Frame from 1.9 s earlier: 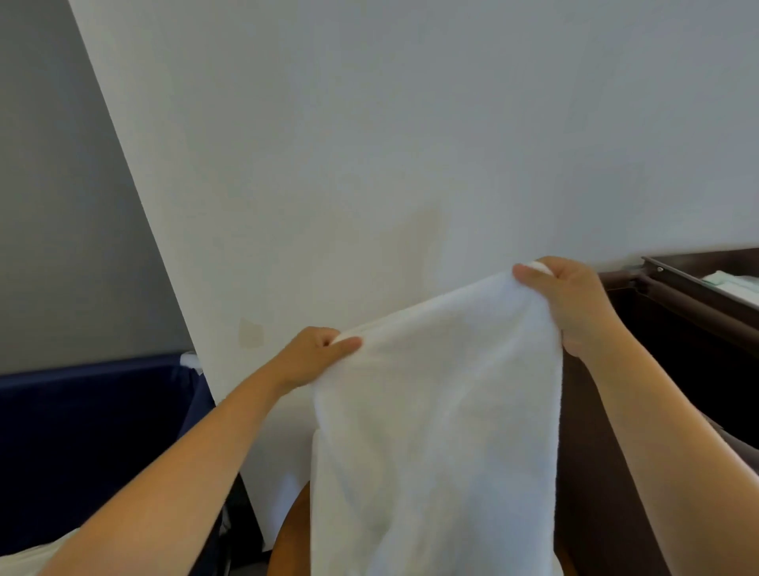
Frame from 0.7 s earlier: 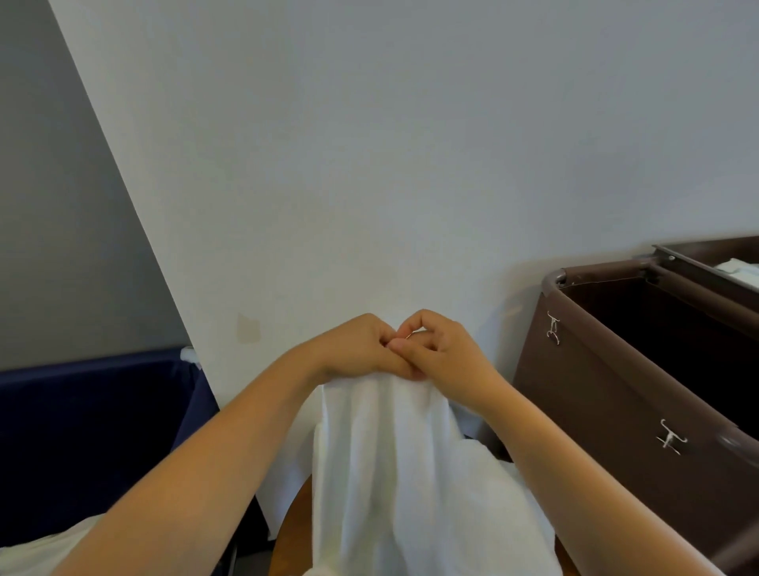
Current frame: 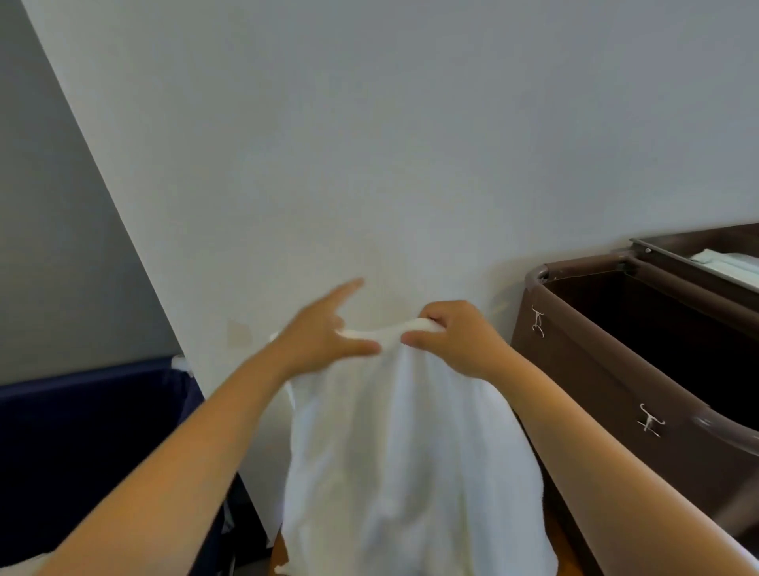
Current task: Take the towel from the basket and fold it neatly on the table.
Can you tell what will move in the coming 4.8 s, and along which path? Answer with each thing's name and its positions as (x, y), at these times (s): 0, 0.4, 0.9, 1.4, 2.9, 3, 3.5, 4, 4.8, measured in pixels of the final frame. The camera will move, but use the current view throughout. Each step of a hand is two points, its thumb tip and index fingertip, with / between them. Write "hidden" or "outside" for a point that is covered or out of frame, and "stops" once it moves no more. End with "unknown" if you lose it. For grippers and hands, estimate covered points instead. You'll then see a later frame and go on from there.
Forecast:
white towel: (413, 457) (398, 463) (405, 468) (378, 439) (352, 519) (351, 514) (342, 506) (338, 554) outside
left hand: (380, 345)/(369, 282) (365, 308)/(341, 301) (423, 337)/(412, 345) (348, 294)/(326, 250) (357, 399)/(339, 401) (347, 385)/(330, 388) (302, 353)/(277, 355) (329, 447)/(319, 424) (395, 515)/(376, 521)
right hand: (401, 334)/(422, 340) (396, 365)/(401, 381) (371, 339)/(389, 332) (410, 351)/(424, 346) (359, 419)/(372, 405) (345, 406)/(354, 406) (389, 420)/(405, 425) (368, 457)/(368, 459) (384, 526)/(377, 532)

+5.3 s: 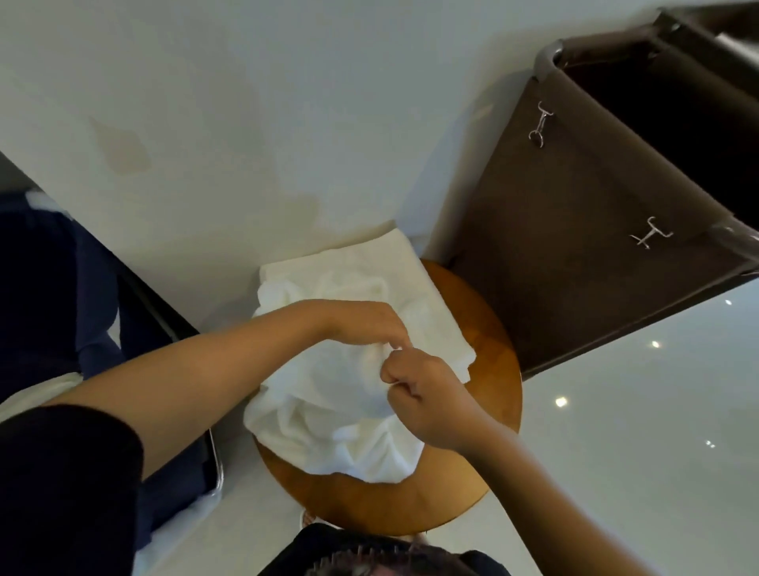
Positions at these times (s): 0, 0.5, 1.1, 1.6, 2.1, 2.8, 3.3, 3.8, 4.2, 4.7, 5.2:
white towel: (332, 392) (341, 381) (355, 378) (379, 375) (380, 200) (423, 155) (410, 346) (430, 353) (428, 341) (415, 317) (420, 343)
left hand: (401, 341)/(411, 365) (391, 314)/(359, 321) (364, 334)/(319, 323) (349, 331)/(311, 319) outside outside (379, 279)/(389, 286) (435, 276)/(421, 291) (392, 290)/(369, 319) (334, 240)/(291, 265) (405, 217)/(381, 248)
right hand: (391, 375)/(386, 392) (427, 342)/(412, 353) (473, 324)/(460, 334) (551, 261)/(538, 275) outside outside (546, 102)/(532, 122) (553, 132)/(555, 150) (554, 136)/(544, 155) (551, 149)/(541, 158) (417, 231)/(397, 206)

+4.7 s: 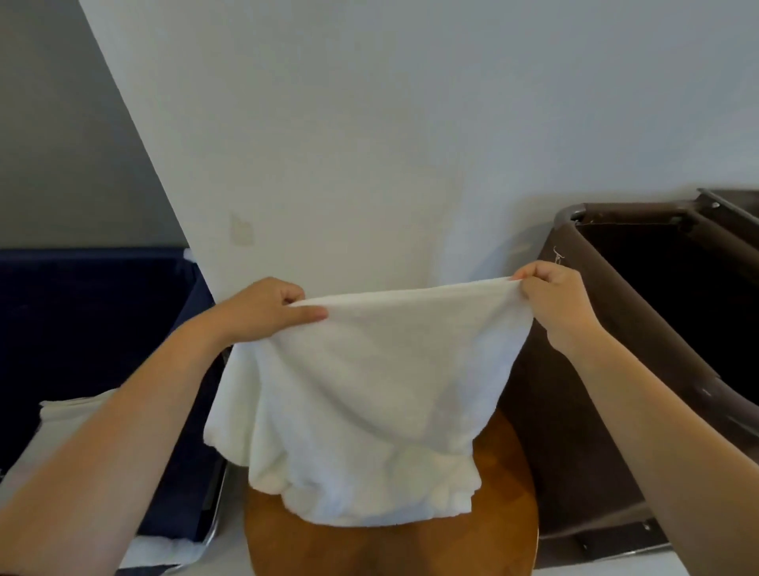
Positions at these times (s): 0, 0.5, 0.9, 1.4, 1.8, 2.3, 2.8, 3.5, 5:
white towel: (374, 386) (352, 396) (336, 410) (333, 408) (353, 392) (340, 395) (360, 374) (355, 371) (338, 376)
left hand: (326, 308)/(289, 316) (369, 300)/(337, 314) (365, 312)/(317, 325) (350, 322)/(313, 328) (324, 335)/(305, 353) (368, 289)/(349, 294) (321, 332)/(304, 341) (245, 274)/(260, 291) (233, 284)/(196, 304)
right hand: (525, 279)/(509, 284) (368, 309)/(361, 290) (351, 315)/(354, 318) (381, 290)/(390, 306) (413, 272)/(427, 286) (353, 324)/(346, 294) (400, 245)/(427, 275) (436, 259)/(448, 283) (433, 262)/(447, 291)

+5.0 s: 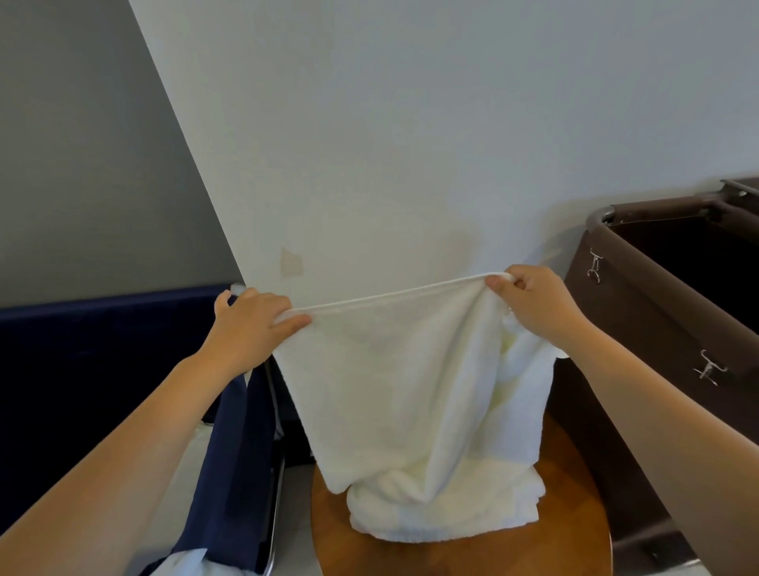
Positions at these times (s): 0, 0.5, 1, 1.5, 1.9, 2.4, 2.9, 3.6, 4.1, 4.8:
white towel: (415, 386) (421, 391) (425, 420) (410, 430) (401, 446) (396, 446) (406, 434) (409, 208) (443, 137) (435, 163)
left hand: (311, 311)/(279, 332) (329, 311)/(306, 319) (377, 441)/(393, 437) (348, 493)/(357, 484) (324, 511)/(329, 507) (316, 505)/(322, 503) (309, 452)/(312, 450) (236, 18)/(252, 37) outside outside
right hand: (489, 273)/(506, 298) (477, 287)/(490, 273) (385, 431)/(383, 429) (380, 469)/(368, 459) (413, 410)/(390, 388) (446, 422)/(438, 417) (432, 384)/(446, 370) (519, 10)/(539, 10) outside outside

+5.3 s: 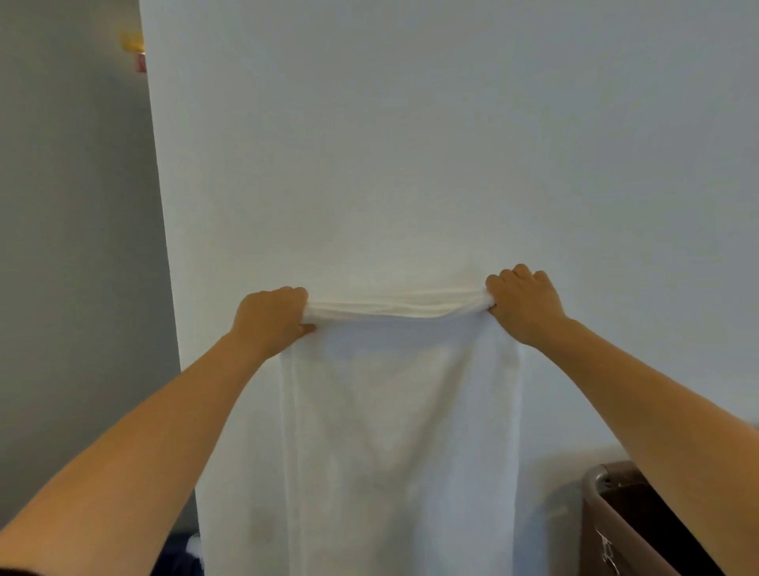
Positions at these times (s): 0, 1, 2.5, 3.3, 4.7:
white towel: (403, 433) outside outside outside outside
left hand: (318, 316)/(296, 300) outside outside outside outside
right hand: (488, 293)/(491, 286) outside outside outside outside

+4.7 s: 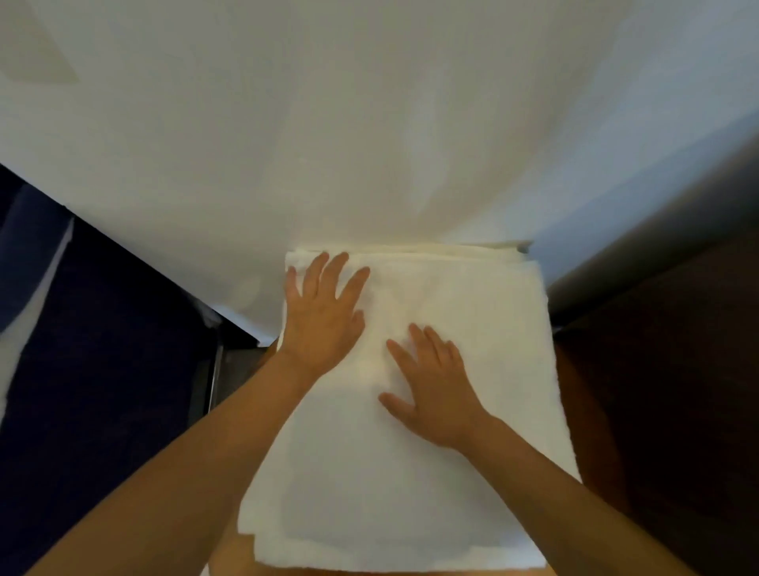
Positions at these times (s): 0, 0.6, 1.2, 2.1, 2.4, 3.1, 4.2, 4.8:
white towel: (415, 398) (424, 405) (424, 405) (429, 410) (426, 414) (476, 411) (431, 442) outside
stack of folded white towels: (409, 253) (409, 253) (409, 253) (406, 268) (410, 402) (406, 399) (394, 420) (434, 554)
left hand: (355, 310)/(355, 266) (338, 382)/(281, 340) (321, 399)/(284, 361) (336, 405)/(312, 377) (344, 386)/(304, 354) (435, 409)/(365, 350) (397, 403)/(331, 373) outside/(340, 552)
right hand: (381, 385)/(394, 340) (371, 560)/(349, 484) (303, 472)/(337, 437) (364, 456)/(377, 385) (465, 423)/(490, 371) (491, 390)/(518, 378) (465, 424)/(509, 411) outside/(567, 536)

